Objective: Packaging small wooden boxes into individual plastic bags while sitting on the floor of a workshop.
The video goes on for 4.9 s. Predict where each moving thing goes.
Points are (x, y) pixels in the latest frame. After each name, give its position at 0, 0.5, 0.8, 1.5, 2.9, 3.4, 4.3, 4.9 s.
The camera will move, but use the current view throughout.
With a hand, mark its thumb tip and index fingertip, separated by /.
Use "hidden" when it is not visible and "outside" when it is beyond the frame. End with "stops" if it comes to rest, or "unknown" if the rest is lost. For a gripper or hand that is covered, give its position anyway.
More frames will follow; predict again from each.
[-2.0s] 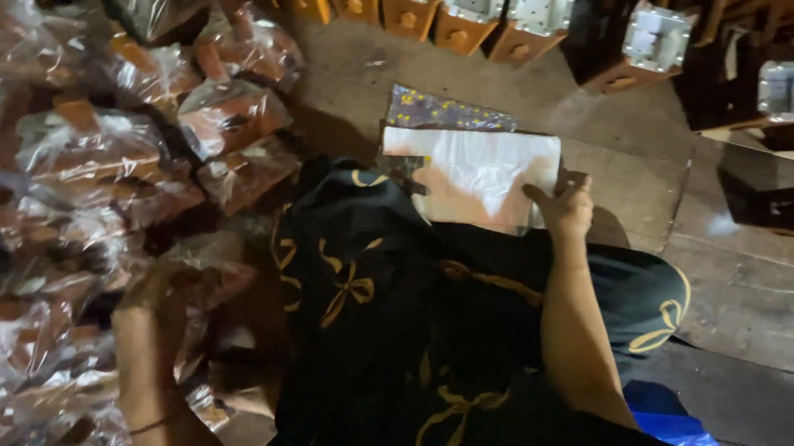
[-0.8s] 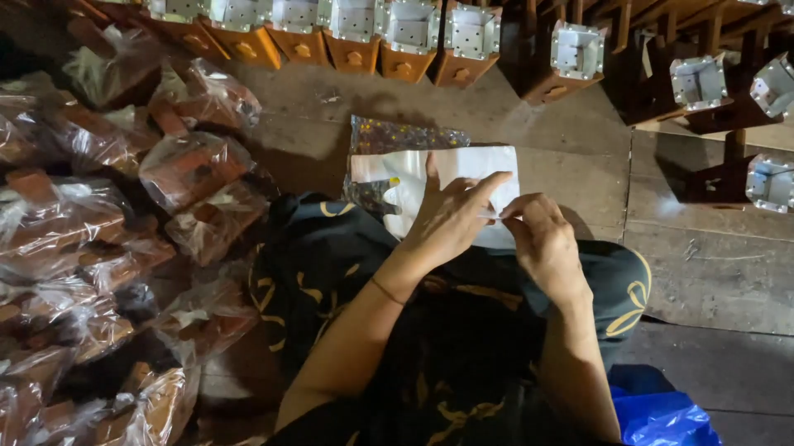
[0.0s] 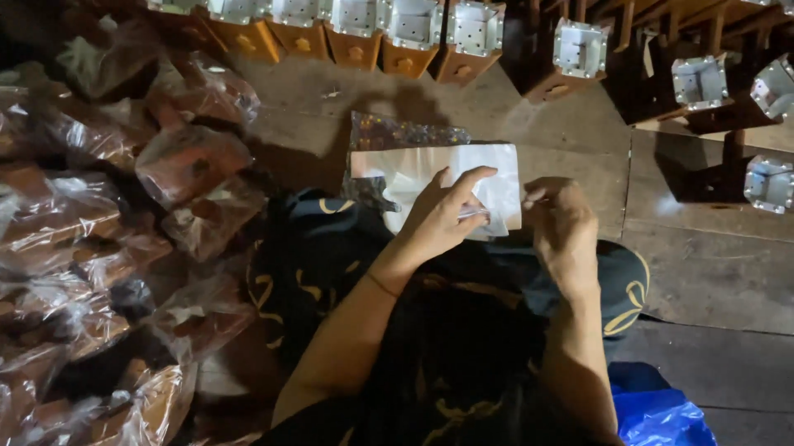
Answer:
wooden box with metal top: (749, 185) (749, 185) (749, 185) (749, 185) (749, 185) (749, 185) (713, 179) (564, 182)
clear plastic bag: (447, 192) (486, 200) (648, 204) (519, 204) (443, 179) (515, 195) (445, 180) (445, 195)
left hand: (483, 220)/(494, 174) (457, 221)/(467, 190) (427, 225)/(450, 182) (376, 191)/(438, 205) (456, 195)/(471, 193) (428, 203)/(443, 201) (433, 190)/(432, 196) (442, 214)/(443, 202)
right hand: (518, 203)/(526, 193) (560, 193)/(570, 197) (764, 194)/(747, 208) (632, 194)/(651, 180) (467, 218)/(487, 212) (582, 219)/(599, 191) (694, 170)/(724, 155) (559, 188)/(565, 183)

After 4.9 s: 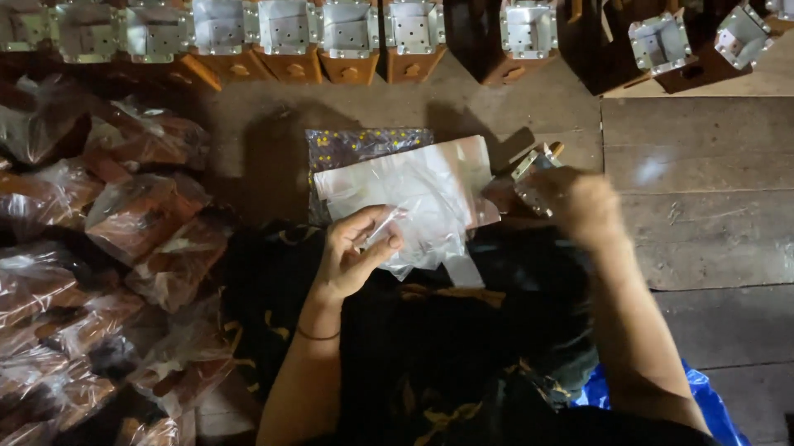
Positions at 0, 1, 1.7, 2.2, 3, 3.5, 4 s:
wooden box with metal top: (527, 186) (568, 177) (424, 212) (406, 230) (407, 225) (424, 228) (425, 230)
clear plastic bag: (409, 213) (408, 202) (377, 199) (395, 209) (407, 210) (428, 216) (446, 217)
left hand: (404, 240)/(405, 226) (405, 231)/(395, 192) (394, 235)/(389, 195) (437, 269)/(445, 253) (389, 222)/(395, 208) (434, 224)/(430, 202) (422, 224)/(410, 198)
right hand: (531, 183)/(536, 176) (580, 224)/(593, 202) (467, 211)/(467, 209) (459, 228)/(457, 231) (422, 227)/(428, 204) (463, 226)/(471, 223) (510, 201)/(505, 218)

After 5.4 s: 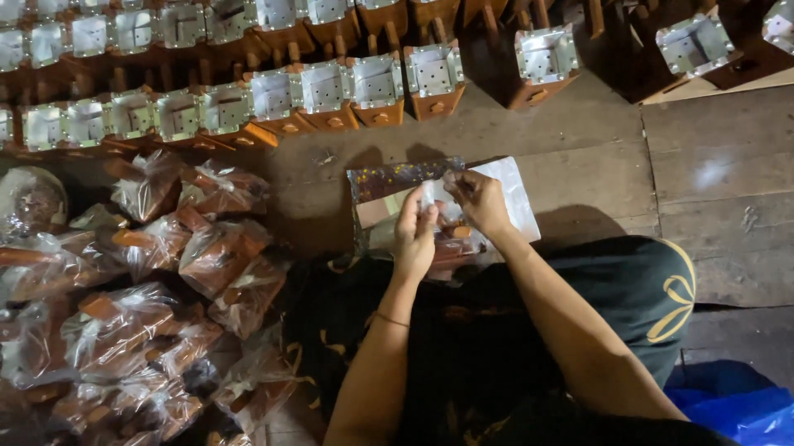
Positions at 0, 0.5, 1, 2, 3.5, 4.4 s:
wooden box with metal top: (452, 242) (445, 249) (438, 253) (437, 253) (449, 242) (436, 255)
clear plastic bag: (449, 232) (442, 239) (441, 248) (435, 246) (448, 236) (436, 249)
left hand: (431, 206)/(428, 186) (441, 225)/(423, 191) (425, 222)/(409, 198) (398, 225)/(408, 215) (428, 219)/(428, 208) (419, 218)/(424, 205)
right hand: (446, 185)/(450, 185) (436, 192)/(429, 191) (437, 234)/(431, 227) (448, 226)/(445, 213) (432, 218)/(429, 204) (445, 244)/(430, 222)

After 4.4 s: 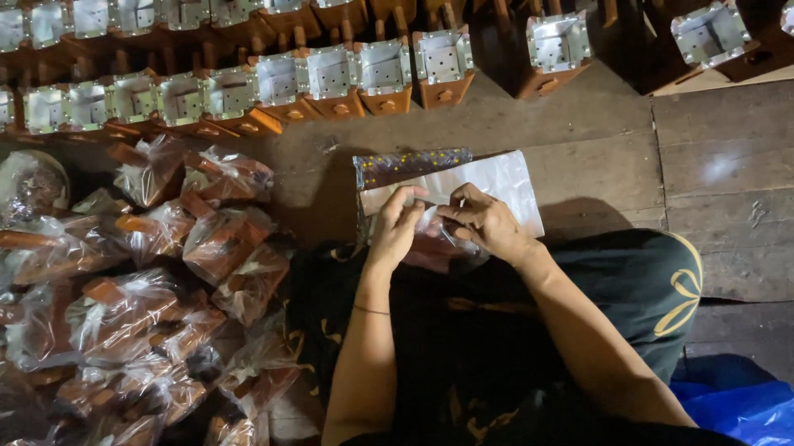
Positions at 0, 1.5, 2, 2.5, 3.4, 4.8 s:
wooden box with metal top: (442, 244) (443, 239) (445, 241) (458, 237) (464, 230) (450, 241)
clear plastic bag: (442, 238) (442, 232) (445, 235) (457, 232) (463, 224) (449, 235)
left hand: (425, 207)/(430, 194) (401, 216)/(407, 211) (394, 229)/(404, 220) (430, 200)/(438, 201) (443, 216)/(413, 162) (436, 207)/(439, 192)
right hand: (452, 233)/(436, 211) (477, 226)/(476, 219) (488, 232)/(488, 227) (462, 198)/(464, 194) (449, 202)/(446, 194) (447, 205)/(447, 202)

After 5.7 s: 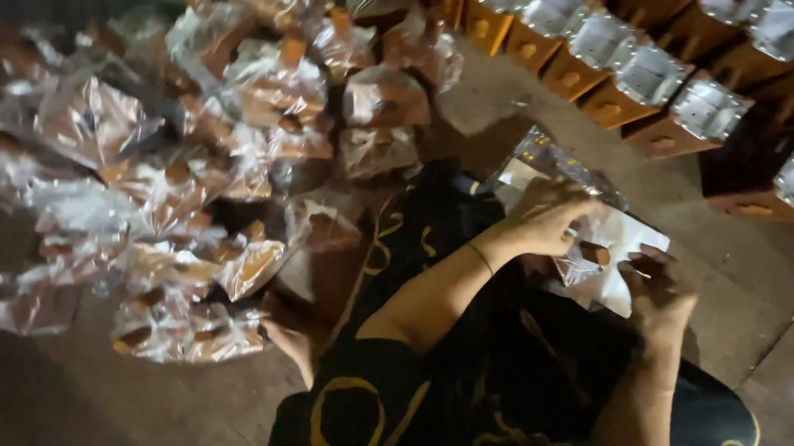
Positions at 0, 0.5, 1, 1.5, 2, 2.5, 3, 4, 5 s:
wooden box with metal top: (581, 258) (585, 248) (303, 174) (337, 163) (337, 163) hidden hidden hidden hidden
clear plastic bag: (581, 254) (585, 242) (307, 169) (339, 160) (339, 160) hidden hidden hidden hidden
clear plastic bag: hidden hidden (565, 241) (556, 237) (618, 312) (642, 298) (571, 233) (606, 226) (617, 244)
left hand: (567, 232)/(597, 218) (563, 222)/(576, 212) (265, 184)/(272, 170) (283, 201)/(262, 151) (575, 199)/(596, 250) (609, 266)/(609, 260) (575, 268)/(570, 241) (599, 261)/(610, 271) (557, 263)/(550, 265)
right hand: (622, 265)/(640, 251) (666, 264)/(669, 262) (654, 273)/(656, 272) (588, 247)/(602, 255) (645, 308)/(655, 267) (718, 290)/(742, 275) (587, 274)/(609, 267) (596, 300)/(642, 297) (657, 330)/(655, 318)

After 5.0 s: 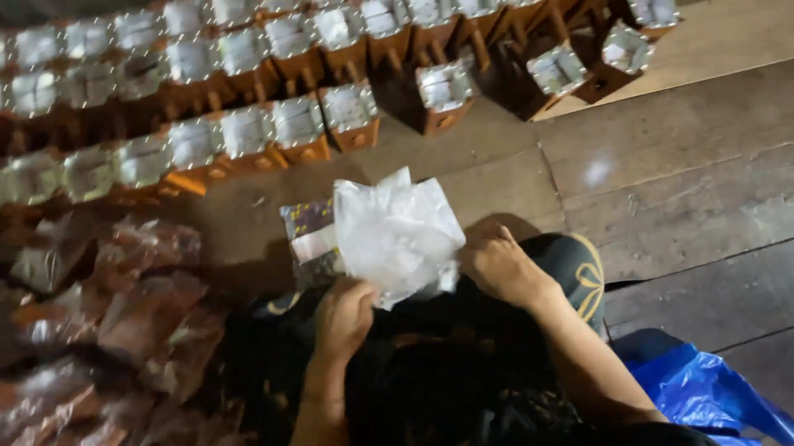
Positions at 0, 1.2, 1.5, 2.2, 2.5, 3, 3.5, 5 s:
clear plastic bag: (391, 238) (396, 260) (391, 263) (367, 288) (367, 272) (330, 252) (335, 261) (324, 278)
wooden box with metal top: (619, 59) (636, 88) (647, 148) (499, 197) (478, 205) (478, 205) (478, 205) (385, 272)
wooden box with metal top: (649, 15) (680, 46) (697, 100) (515, 148) (475, 169) stops
left hand: (369, 295)/(369, 299) (348, 274)/(351, 267) (337, 270)/(338, 262) (319, 283)/(317, 276) (324, 276)/(322, 275) (366, 291)/(340, 270) (308, 275)/(315, 279) (322, 283)/(320, 282)
right hand: (468, 262)/(461, 255) (646, 71)/(663, 70) (640, 130)/(676, 129) (502, 179)/(514, 162) (434, 236)/(435, 222) (352, 286)/(344, 229) (450, 188)/(440, 199) (416, 300)/(408, 294)

